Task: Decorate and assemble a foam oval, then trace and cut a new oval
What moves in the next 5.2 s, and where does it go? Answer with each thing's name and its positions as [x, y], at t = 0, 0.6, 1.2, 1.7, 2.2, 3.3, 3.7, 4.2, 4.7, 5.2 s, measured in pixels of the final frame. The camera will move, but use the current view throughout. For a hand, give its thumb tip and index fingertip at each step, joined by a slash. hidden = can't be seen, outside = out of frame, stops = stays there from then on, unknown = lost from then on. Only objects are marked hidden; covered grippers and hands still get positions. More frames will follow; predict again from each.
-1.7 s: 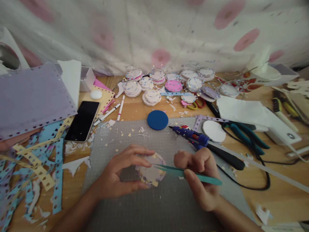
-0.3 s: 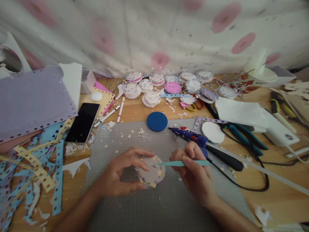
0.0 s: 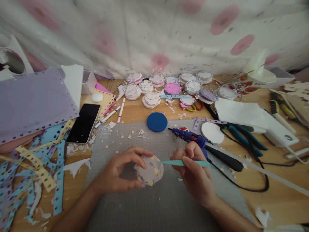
decorated lilac foam oval: [150, 170] [150, 171] [148, 181] stops
teal tweezers: [185, 163] [184, 164] [183, 162] [180, 175] [172, 177] [161, 181] [164, 179] [186, 162] [182, 158] [180, 158]
left hand: [142, 187]/[144, 171] [142, 186]/[145, 169] [143, 190]/[141, 179] [136, 158]/[138, 157] [138, 163]/[141, 163] [135, 159]/[141, 159] [136, 160]/[142, 160] [109, 147]/[111, 148] [110, 157]/[106, 170] [119, 157]/[120, 166]
right hand: [183, 154]/[190, 159] [184, 156]/[190, 161] [183, 160]/[182, 161] [171, 173]/[171, 173] [162, 178]/[160, 173] [160, 186]/[152, 183] [166, 184]/[161, 186] [187, 158]/[189, 167] [183, 152]/[183, 160] [179, 153]/[176, 156]

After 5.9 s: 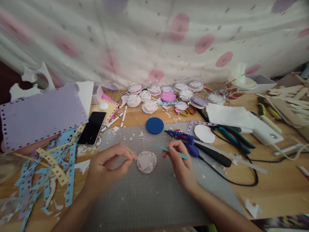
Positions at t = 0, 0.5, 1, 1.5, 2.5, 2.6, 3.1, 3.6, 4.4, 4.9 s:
decorated lilac foam oval: [147, 162] [142, 164] [136, 161] [137, 165] [142, 182] [140, 179] [133, 182] [139, 178] [144, 176] [144, 176]
teal tweezers: [171, 151] [160, 154] [158, 158] [154, 168] [170, 171] [173, 164] [150, 157] [151, 156] [159, 148] [159, 150]
right hand: [171, 147]/[168, 150] [160, 150]/[159, 154] [159, 154]/[157, 159] [156, 163]/[155, 168] [171, 163]/[167, 169] [174, 160]/[172, 166] [146, 157]/[147, 156] [148, 157]/[148, 157] [155, 148]/[157, 147] [151, 150]/[151, 150]

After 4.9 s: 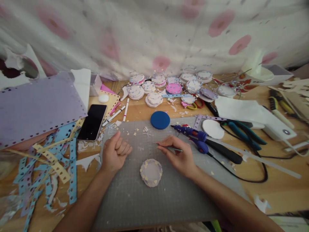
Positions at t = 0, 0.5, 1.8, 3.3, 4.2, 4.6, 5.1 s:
teal tweezers: [168, 148] [156, 144] [176, 153] [158, 152] [130, 166] [137, 162] [137, 165]
blue hot glue gun: [191, 133] [191, 133] [191, 133] [191, 133] [190, 133] [185, 135] [181, 145]
left hand: [119, 134]/[112, 151] [114, 137]/[107, 152] [147, 148]/[151, 152] [148, 148]/[152, 162] [134, 144]/[134, 156] [145, 140]/[143, 154] [146, 150]/[145, 166]
right hand: [159, 147]/[159, 148] [150, 144]/[151, 146] [168, 153]/[172, 154] [167, 165]/[160, 169] [195, 146]/[196, 140] [182, 140]/[186, 137] [177, 146]/[181, 143]

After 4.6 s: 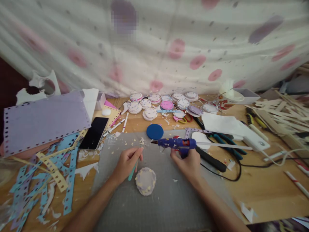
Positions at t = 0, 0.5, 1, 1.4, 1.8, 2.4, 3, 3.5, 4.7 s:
teal tweezers: [133, 168] [134, 171] [134, 163] [136, 164] [135, 163] [136, 164] [136, 170] [135, 171] [139, 178]
blue hot glue gun: [176, 144] [172, 153] [172, 149] [169, 149] [168, 149] [168, 151] [171, 152] [170, 153] [181, 143]
tiny yellow foam heart: hidden [144, 152] [141, 149] [138, 146] [136, 145] [137, 145] [143, 150] [143, 151] hidden
left hand: [142, 148]/[140, 161] [142, 157]/[141, 172] [136, 149]/[137, 162] [136, 151]/[138, 165] [136, 150]/[138, 163] [137, 151]/[139, 164] [141, 156]/[138, 171] [141, 157]/[138, 171] [141, 153]/[144, 167]
right hand: [173, 149]/[177, 147] [169, 155]/[173, 152] [170, 154]/[174, 161] [170, 155]/[173, 159] [170, 154]/[174, 160] [170, 154]/[172, 154] [170, 154]/[173, 153] [169, 154]/[172, 153] [178, 181]/[181, 181]

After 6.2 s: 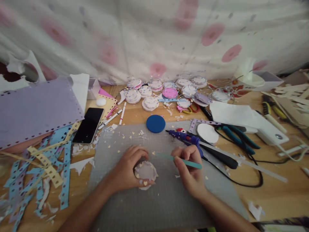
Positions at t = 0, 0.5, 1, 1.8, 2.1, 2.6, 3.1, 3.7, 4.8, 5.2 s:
decorated lilac foam oval: [146, 174] [146, 173] [143, 160] [145, 162] [145, 163] [147, 164] [146, 164] [146, 164] [146, 169] [144, 167]
teal tweezers: [180, 160] [177, 158] [178, 158] [169, 164] [169, 165] [169, 165] [169, 164] [169, 169] [170, 160] [170, 161]
tiny yellow foam heart: [154, 153] [152, 151] [153, 150] [145, 162] [144, 163] hidden hidden hidden [147, 163] [147, 163]
left hand: [153, 182]/[149, 160] [148, 175]/[145, 160] [137, 155]/[142, 150] [134, 159]/[142, 151] [136, 158]/[142, 153] [137, 159]/[144, 153] [137, 158]/[144, 153] [136, 158]/[144, 153] [147, 179]/[148, 155] [148, 182]/[146, 155]
right hand: [178, 156]/[186, 162] [175, 154]/[182, 159] [176, 154]/[183, 159] [169, 160]/[177, 164] [168, 161]/[176, 167] [169, 160]/[176, 165] [169, 159]/[177, 164] [168, 166]/[175, 170] [170, 156]/[176, 159] [170, 158]/[177, 161]

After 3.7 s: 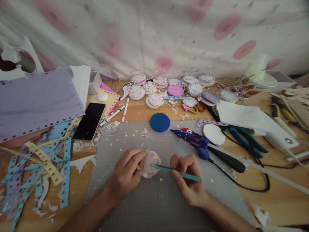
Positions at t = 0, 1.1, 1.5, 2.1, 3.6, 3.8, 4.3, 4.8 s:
decorated lilac foam oval: [150, 164] [150, 170] [148, 167] [147, 167] [147, 169] [146, 169] [147, 168] [148, 162]
teal tweezers: [177, 172] [177, 162] [177, 163] [178, 166] [181, 173] [180, 169] [180, 172] [182, 175]
left hand: [140, 159]/[150, 153] [153, 181]/[153, 155] [153, 184]/[150, 156] [152, 184]/[150, 155] [153, 186]/[152, 158] [152, 186]/[151, 158] [153, 186]/[151, 157] [152, 177]/[151, 154]
right hand: [175, 169]/[183, 174] [177, 158]/[184, 161] [178, 160]/[184, 163] [179, 162]/[186, 167] [181, 171]/[187, 175] [182, 169]/[187, 172] [182, 173]/[188, 174] [174, 173]/[180, 175]

